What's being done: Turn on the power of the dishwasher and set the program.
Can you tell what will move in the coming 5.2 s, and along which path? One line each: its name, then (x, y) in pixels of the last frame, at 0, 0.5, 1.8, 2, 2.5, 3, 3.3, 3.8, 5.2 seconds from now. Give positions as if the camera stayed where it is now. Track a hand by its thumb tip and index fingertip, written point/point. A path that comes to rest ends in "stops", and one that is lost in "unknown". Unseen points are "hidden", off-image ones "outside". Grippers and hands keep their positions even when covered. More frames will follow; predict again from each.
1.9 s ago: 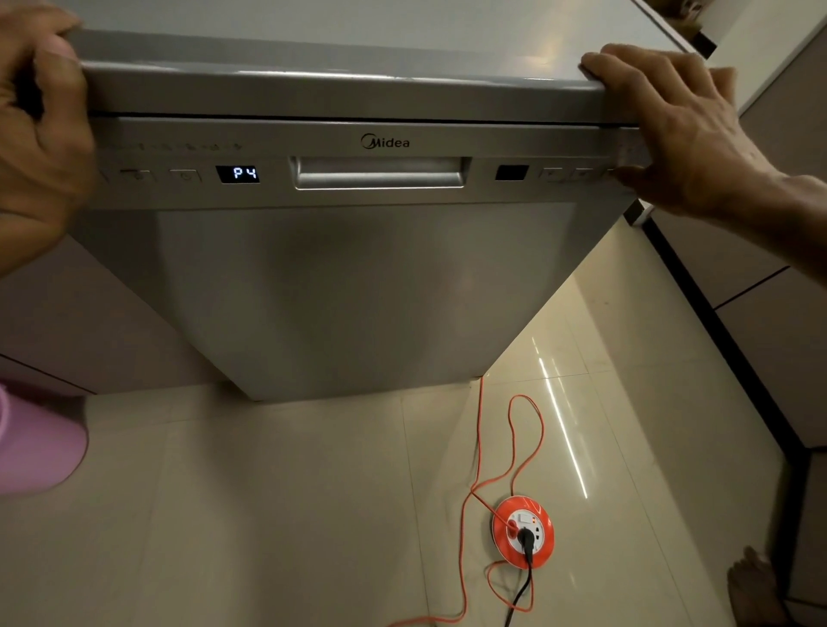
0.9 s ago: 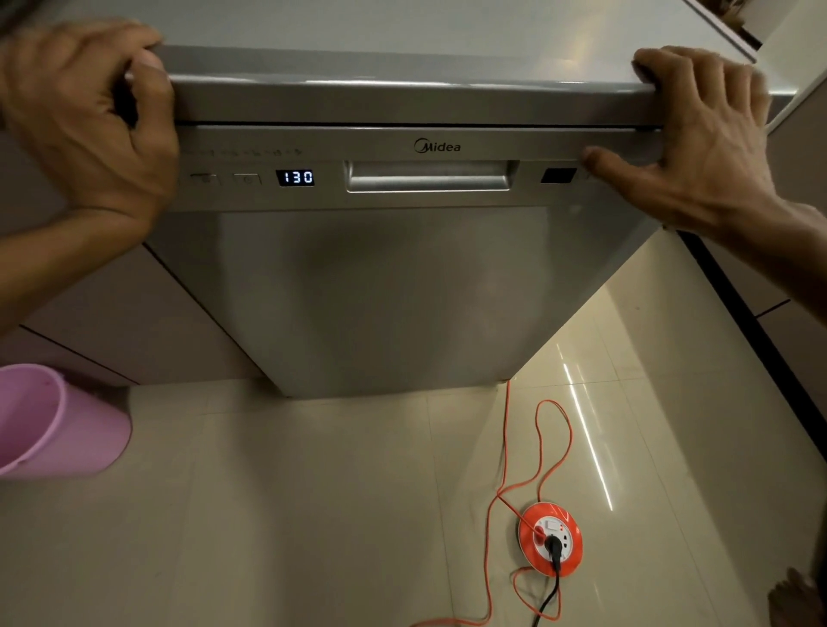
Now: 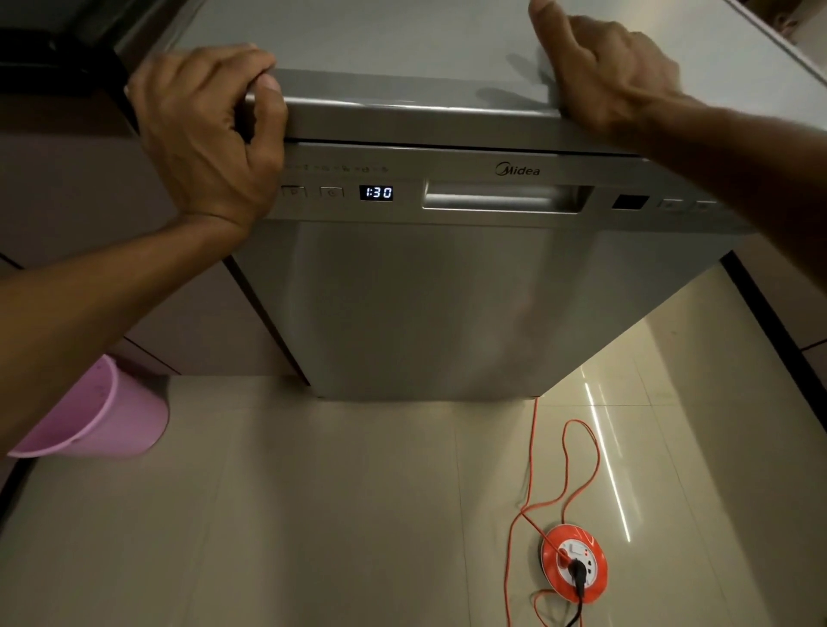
left hand: (254, 72)/(264, 61) (255, 67)/(263, 55) (260, 43)/(243, 56) (264, 46)/(247, 56) (274, 57)/(254, 29) (276, 56)/(255, 9) (276, 49)/(254, 5) (273, 51)/(250, 9) (321, 16)/outside
right hand: (553, 11)/(556, 73) (539, 46)/(546, 72) (532, 50)/(543, 50) (533, 50)/(544, 48) (533, 50)/(546, 36) (535, 47)/(548, 39) (540, 45)/(551, 42) (540, 42)/(552, 46) (519, 53)/(517, 61)

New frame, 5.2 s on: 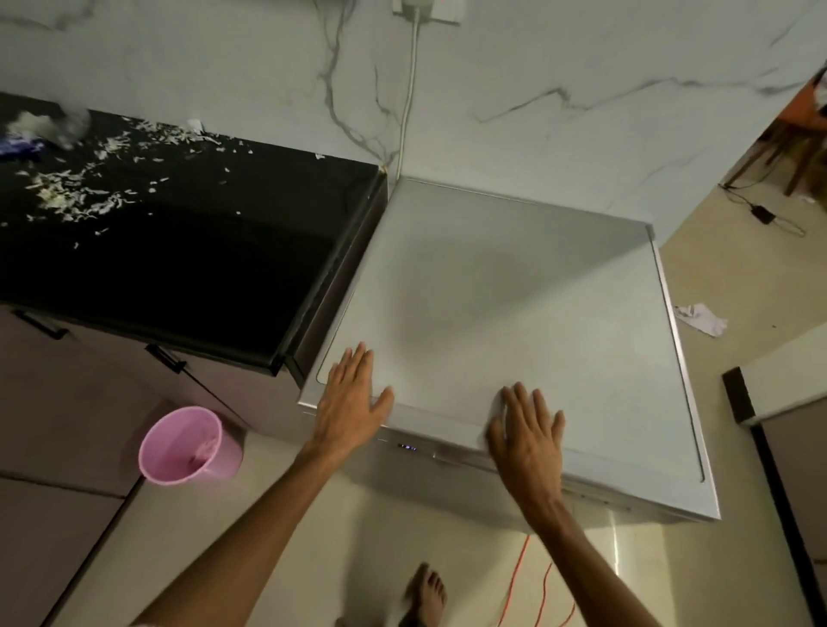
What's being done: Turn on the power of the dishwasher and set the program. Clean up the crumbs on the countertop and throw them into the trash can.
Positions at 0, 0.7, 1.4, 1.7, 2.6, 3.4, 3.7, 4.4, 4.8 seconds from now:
pile of pale peel crumbs: (90, 175) (90, 175) (90, 175) (90, 175) (90, 175) (90, 175) (90, 175) (90, 175) (72, 155)
left hand: (394, 384)/(369, 347) (329, 386)/(290, 343) (139, 350)/(104, 307) (105, 335)/(81, 301) (55, 258)/(22, 239) (3, 259)/outside (36, 249)/outside (63, 204)/(34, 186) (59, 201)/(31, 184)
right hand: (493, 420)/(504, 395) (344, 378)/(372, 335) (158, 337)/(211, 290) (115, 332)/(171, 286) (51, 237)/(91, 210) (28, 260)/(81, 235) (35, 243)/(103, 221) (67, 190)/(115, 172) (89, 186)/(130, 170)

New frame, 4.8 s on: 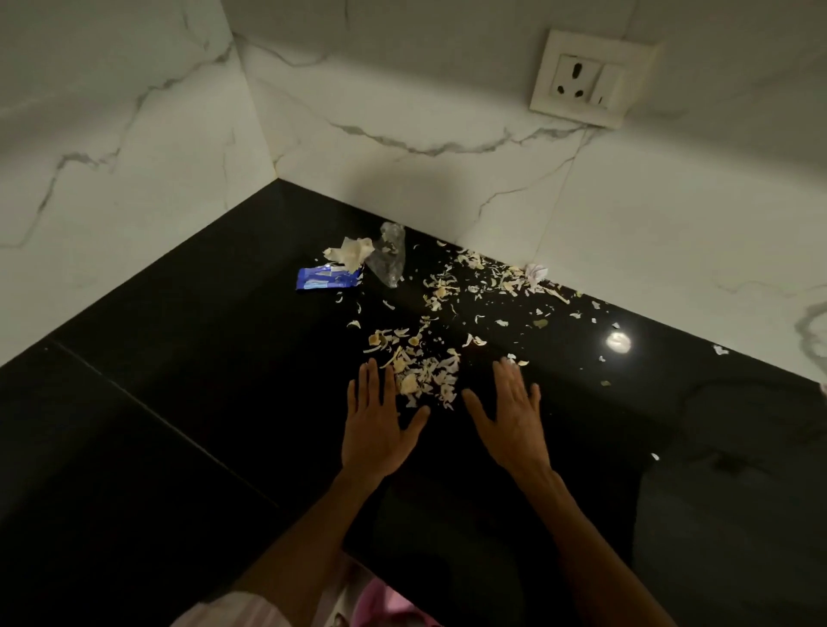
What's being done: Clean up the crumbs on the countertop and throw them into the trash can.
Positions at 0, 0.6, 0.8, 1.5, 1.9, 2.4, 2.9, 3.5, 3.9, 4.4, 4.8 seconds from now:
small crumpled paper ball: (535, 274) (535, 274) (535, 274) (535, 274) (535, 274) (535, 274) (535, 274) (535, 270) (475, 294) (461, 309) (461, 309)
pile of pale peel crumbs: (437, 330) (440, 336) (440, 333) (444, 331) (440, 330) (440, 330) (445, 331) (444, 334) (435, 336) (437, 342) (431, 351)
right hand: (475, 395)/(507, 362) (543, 413)/(596, 397) (496, 396)/(531, 366) (497, 394)/(519, 355) (583, 379)/(626, 363) (683, 345)/(694, 351) (550, 333)/(549, 314) (531, 276)/(525, 273) (486, 288)/(475, 289) (451, 251)/(442, 254) (437, 231)/(430, 239)

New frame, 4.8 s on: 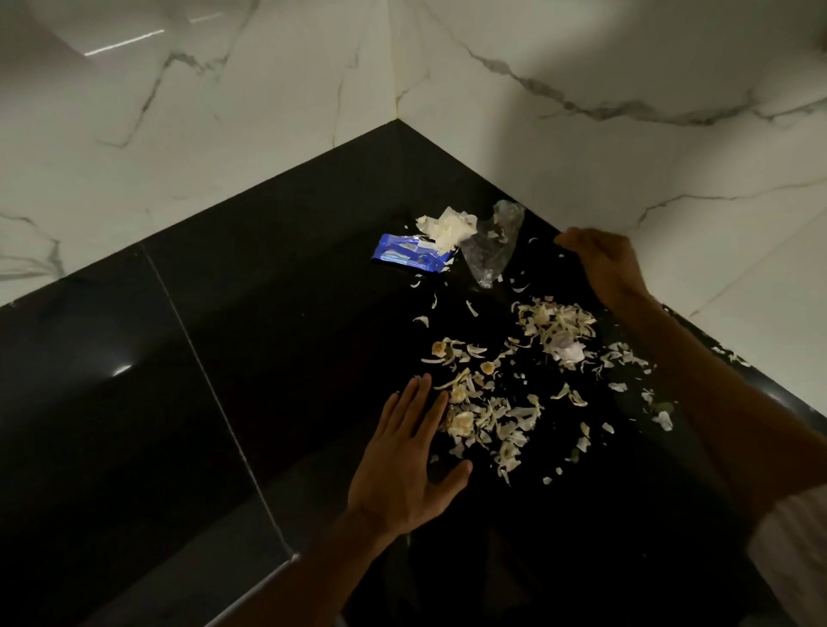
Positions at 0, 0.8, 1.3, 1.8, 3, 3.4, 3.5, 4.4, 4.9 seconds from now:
blue snack wrapper: (412, 253) (412, 253) (412, 253) (388, 245) (460, 319) stops
crumpled white tissue: (447, 229) (447, 229) (447, 229) (464, 230) (508, 291) stops
clear plastic wrapper: (492, 243) (492, 243) (492, 243) (487, 241) (516, 297) (516, 297) (516, 297) (516, 297) (567, 336)
pile of pale peel crumbs: (517, 384) (517, 384) (517, 384) (517, 384) (517, 384) (517, 384) (517, 384) (517, 384) (499, 393)
left hand: (473, 457)/(443, 382) (472, 453)/(442, 380) (470, 452)/(439, 380) (472, 456)/(441, 385) (453, 450)/(431, 384) unknown
right hand: (568, 231)/(554, 238) (516, 204)/(511, 226) (441, 181)/(442, 204) (379, 241)/(401, 214) (378, 232)/(414, 212) unknown

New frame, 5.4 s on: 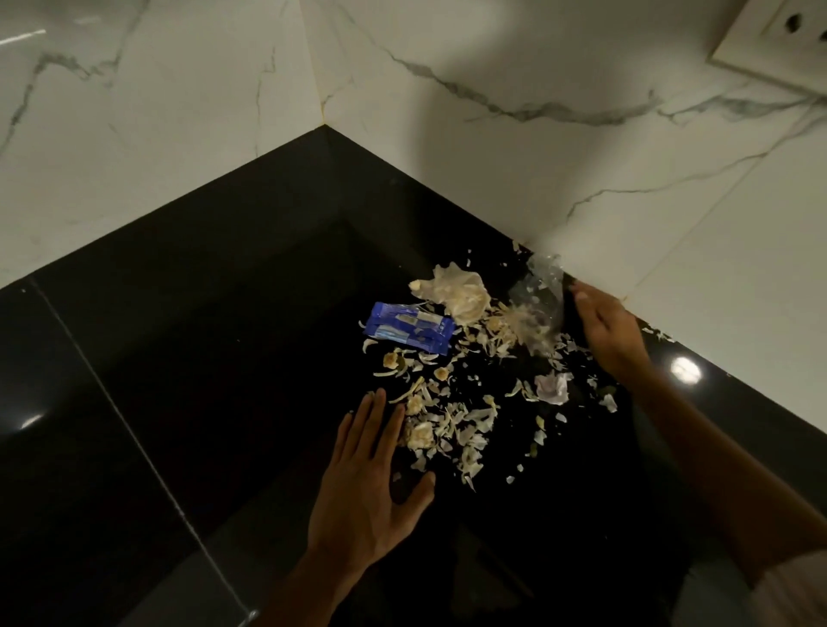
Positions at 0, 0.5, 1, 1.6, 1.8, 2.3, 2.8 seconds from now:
crumpled white tissue: (455, 292) (455, 292) (455, 292) (455, 292) (455, 292) (455, 292) (436, 331)
clear plastic wrapper: (536, 300) (536, 300) (536, 300) (536, 300) (520, 304) (492, 375) (493, 368)
pile of pale peel crumbs: (465, 394) (465, 398) (471, 401) (471, 399) (469, 397) (455, 409) (443, 410)
left hand: (438, 469)/(398, 396) (437, 469)/(400, 395) (439, 470)/(402, 398) (437, 470)/(401, 397) (437, 469)/(401, 397) (431, 464)/(386, 388) (404, 293)/(385, 287)
right hand: (576, 292)/(558, 293) (628, 340)/(611, 336) (579, 341)/(570, 320) (571, 268)/(555, 269) (510, 237)/(499, 244) (561, 310)/(541, 298) (526, 332)/(545, 307)

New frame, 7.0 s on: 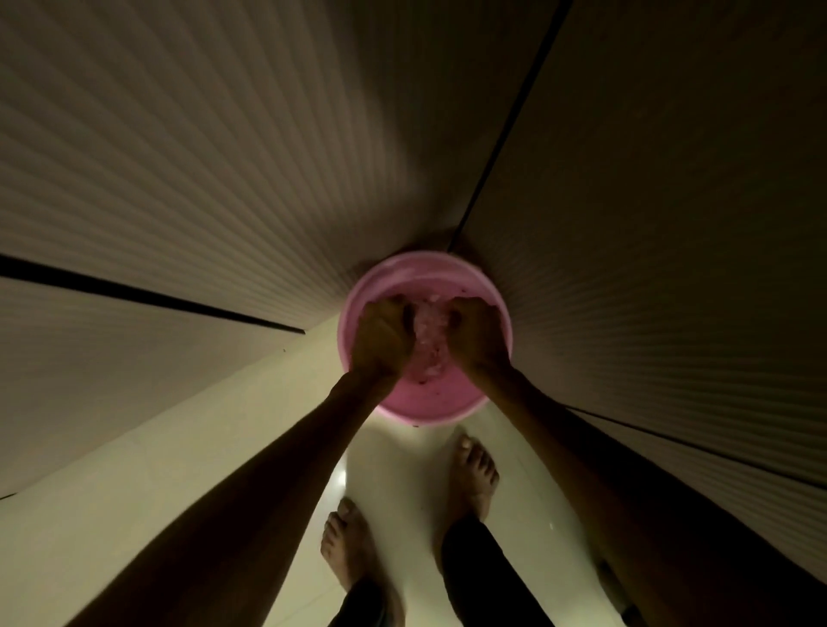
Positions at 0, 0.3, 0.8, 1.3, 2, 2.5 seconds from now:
left hand: (343, 492)/(325, 483) (322, 489)/(319, 481) (434, 334)/(419, 285) unknown
right hand: (451, 317)/(446, 322) (425, 339)/(432, 329) (511, 328)/(475, 349) unknown

